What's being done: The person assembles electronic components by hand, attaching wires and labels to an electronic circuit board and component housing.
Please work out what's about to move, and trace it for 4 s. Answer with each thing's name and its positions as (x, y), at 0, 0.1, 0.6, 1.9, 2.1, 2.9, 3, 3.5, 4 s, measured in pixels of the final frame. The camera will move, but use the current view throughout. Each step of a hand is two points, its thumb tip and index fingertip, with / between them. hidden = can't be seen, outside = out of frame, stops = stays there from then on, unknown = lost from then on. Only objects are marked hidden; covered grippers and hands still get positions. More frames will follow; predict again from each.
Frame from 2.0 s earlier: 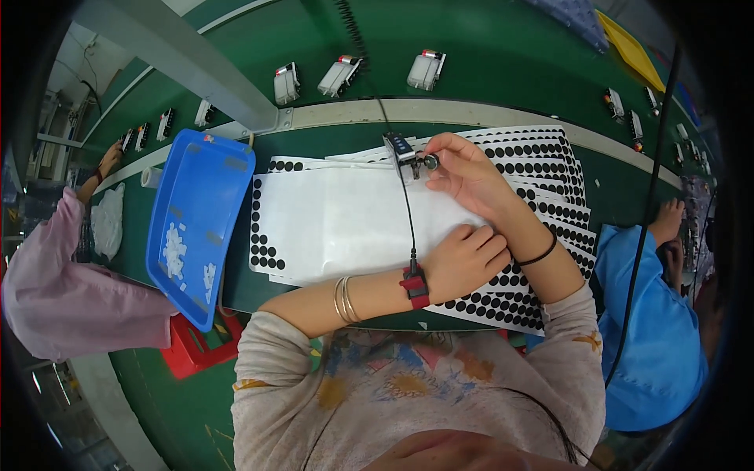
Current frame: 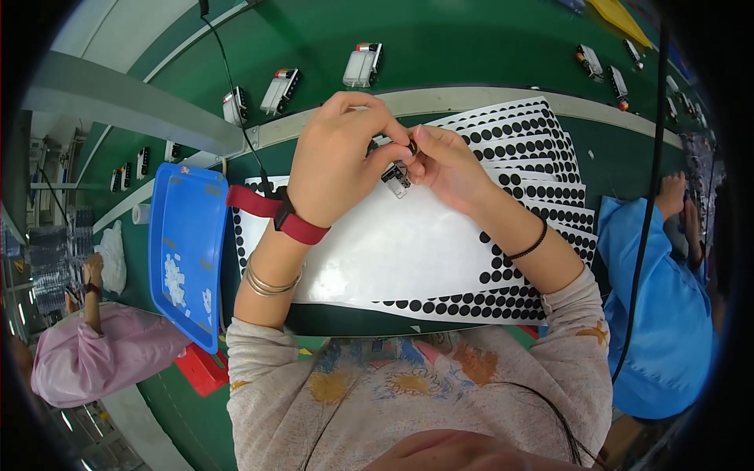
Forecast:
clear housing with circuit board and red-tipped cylinder: (395, 174) (391, 179) (389, 142) (413, 151) (401, 159) (406, 147) (406, 148) (409, 148) (411, 176)
round black sticker: (412, 147) (415, 140) (423, 119) hidden hidden hidden hidden hidden hidden
left hand: (400, 151)/(390, 129) (399, 155)/(371, 105) (401, 167)/(391, 105) (404, 170)/(387, 144) (397, 160)/(383, 140) (393, 149)/(381, 136) (395, 150)/(384, 139) (396, 149)/(383, 124) (399, 171)/(394, 142)
right hand: (418, 126)/(400, 144) (410, 147)/(396, 153) (436, 112)/(418, 121) (399, 167)/(412, 111) (395, 172)/(406, 115) (401, 167)/(415, 114) (398, 170)/(411, 119) (402, 168)/(410, 120) (415, 171)/(412, 137)

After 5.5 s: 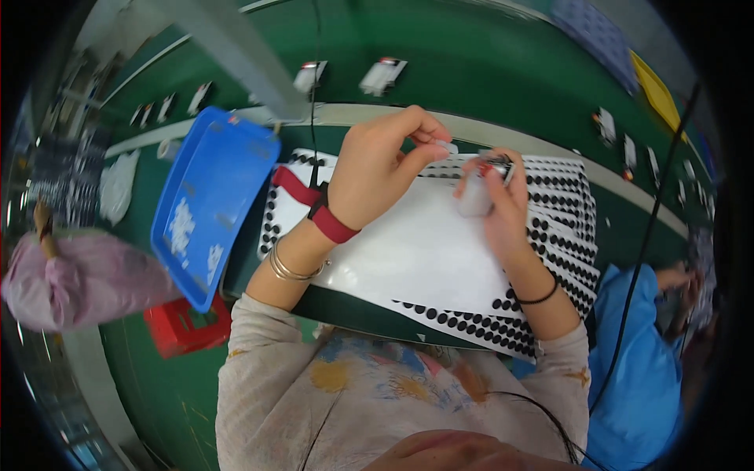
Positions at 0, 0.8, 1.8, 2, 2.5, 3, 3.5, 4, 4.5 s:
clear housing with circuit board and red-tipped cylinder: (483, 185) (503, 192) (502, 201) (504, 200) (504, 209) (508, 221) (499, 212) (515, 93) (515, 93)
clear housing with circuit board and red-tipped cylinder: (604, 125) (604, 125) (604, 125) (604, 125) (604, 125) (604, 125) (604, 125) (604, 125) (560, 116)
small white plastic piece: (448, 147) (490, 184) (489, 180) hidden hidden hidden hidden hidden hidden
left hand: (439, 149)/(437, 138) (478, 183)/(480, 171) (473, 190)/(475, 177) (474, 191)/(477, 175) (474, 192)/(478, 177) (478, 207)/(484, 190) (472, 196)/(479, 159) (463, 293)/(491, 261) (508, 271)/(520, 267)
right hand: (493, 170)/(488, 155) (461, 203)/(493, 179) (498, 193)/(484, 175) (506, 189)/(485, 174) (510, 189)/(479, 180) (508, 196)/(473, 190) (505, 168)/(475, 165) (537, 82)/(547, 80) (558, 107)/(554, 92)

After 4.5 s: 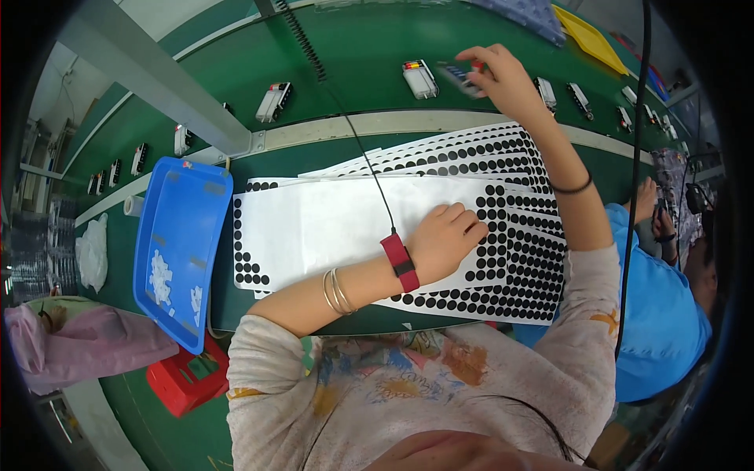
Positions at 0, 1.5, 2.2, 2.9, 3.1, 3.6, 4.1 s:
clear housing with circuit board and red-tipped cylinder: (462, 78) (459, 152) (425, 156) (398, 133) (392, 126) (407, 133) (414, 129)
round black sticker: hidden (438, 141) (424, 142) (415, 153) (408, 151) (416, 161) hidden
left hand: (471, 241)/(480, 233) (432, 145)/(426, 133) (426, 135)/(400, 124) (391, 143)/(393, 125) (388, 138)/(393, 115) (396, 140)/(389, 106) (404, 144)/(397, 130)
right hand: (474, 76)/(467, 63) (446, 121)/(430, 137) (436, 131)/(430, 137) (427, 157)/(428, 140) (411, 173)/(418, 117) (402, 178)/(407, 119) (403, 167)/(417, 114)

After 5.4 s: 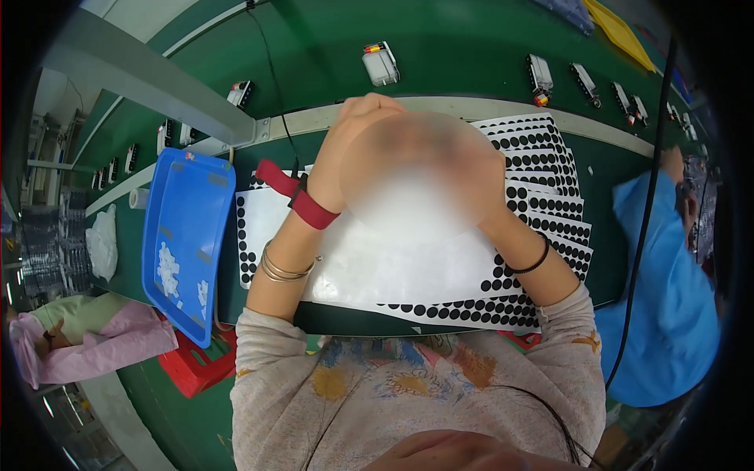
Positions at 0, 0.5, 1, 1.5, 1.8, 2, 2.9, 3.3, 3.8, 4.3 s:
clear housing with circuit board and red-tipped cylinder: (422, 151) (445, 147) (454, 143) (457, 146) (458, 148) (450, 149) (466, 161) (458, 162) (429, 165) (424, 169)
small white plastic piece: hidden hidden hidden hidden hidden hidden hidden hidden (249, 155) (421, 152)
left hand: (415, 147)/(412, 128) (433, 148)/(423, 136) (436, 145)/(401, 105) (429, 149)/(402, 86) (435, 150)/(411, 78) (444, 153)/(420, 72) (215, 186)/(214, 192) (166, 235)/(165, 236) (245, 161)/(240, 156) (407, 158)/(415, 141)
right hand: (426, 156)/(435, 121) (450, 147)/(453, 125) (469, 152)/(465, 114) (466, 158)/(465, 117) (467, 159)/(466, 116) (464, 161)/(462, 121) (484, 124)/(453, 124) (472, 122)/(440, 131) (435, 158)/(431, 136) (415, 183)/(427, 151)

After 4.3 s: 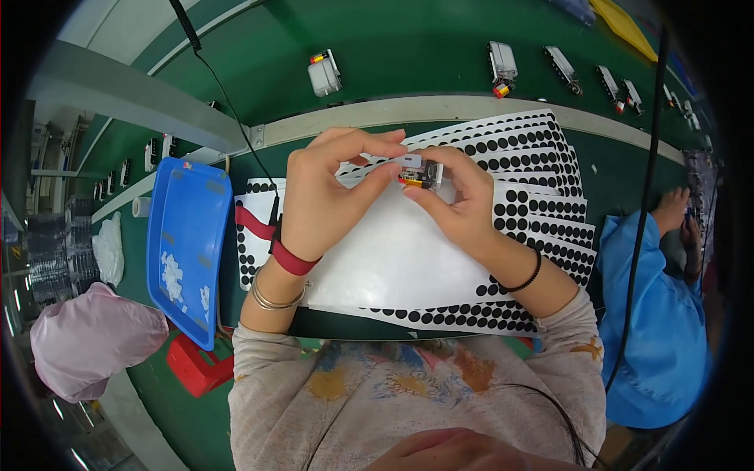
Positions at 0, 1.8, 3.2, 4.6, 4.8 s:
clear housing with circuit board and red-tipped cylinder: (412, 177) (439, 204) (379, 91) (373, 58) (373, 58)
clear housing with circuit board and red-tipped cylinder: (503, 66) (503, 66) (503, 66) (376, 156) (375, 153)
left hand: (394, 166)/(401, 149) (414, 182)/(417, 169) (345, 157)/(331, 109) (485, 299)/(491, 292) (492, 295)/(497, 287)
right hand: (405, 190)/(417, 157) (453, 160)/(415, 170) (369, 64)/(366, 68) (424, 126)/(406, 124) (425, 124)/(405, 122)

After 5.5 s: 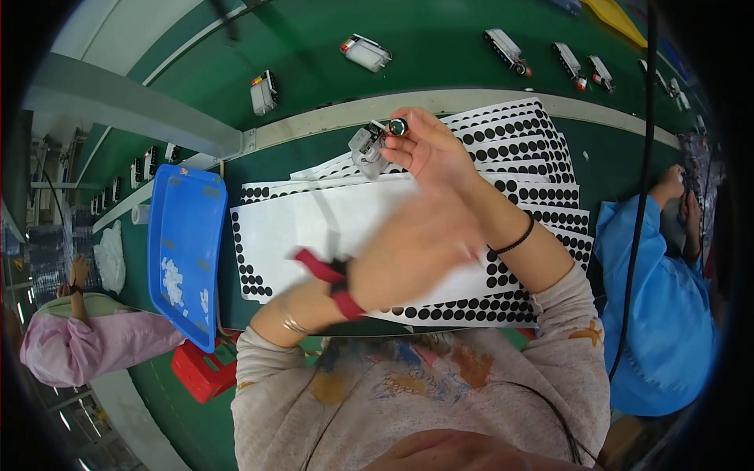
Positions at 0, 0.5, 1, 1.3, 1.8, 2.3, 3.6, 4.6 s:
clear housing with circuit board and red-tipped cylinder: (371, 147) (380, 153) (381, 143) (374, 140) (371, 150) (381, 141) (391, 138) (405, 58)
round black sticker: hidden (400, 133) (403, 122) (406, 118) (384, 159) hidden hidden hidden
left hand: (457, 248)/(461, 241) (386, 136)/(383, 127) (397, 154)/(370, 105) (375, 134)/(373, 109) (368, 136)/(375, 116) (387, 146)/(367, 130) (388, 134)/(377, 124) (383, 189)/(372, 143)
right hand: (417, 114)/(400, 114) (412, 112)/(388, 123) (416, 114)/(399, 115) (425, 111)/(406, 112) (394, 164)/(395, 129) (390, 152)/(400, 97) (394, 142)/(402, 101) (401, 42)/(416, 30)

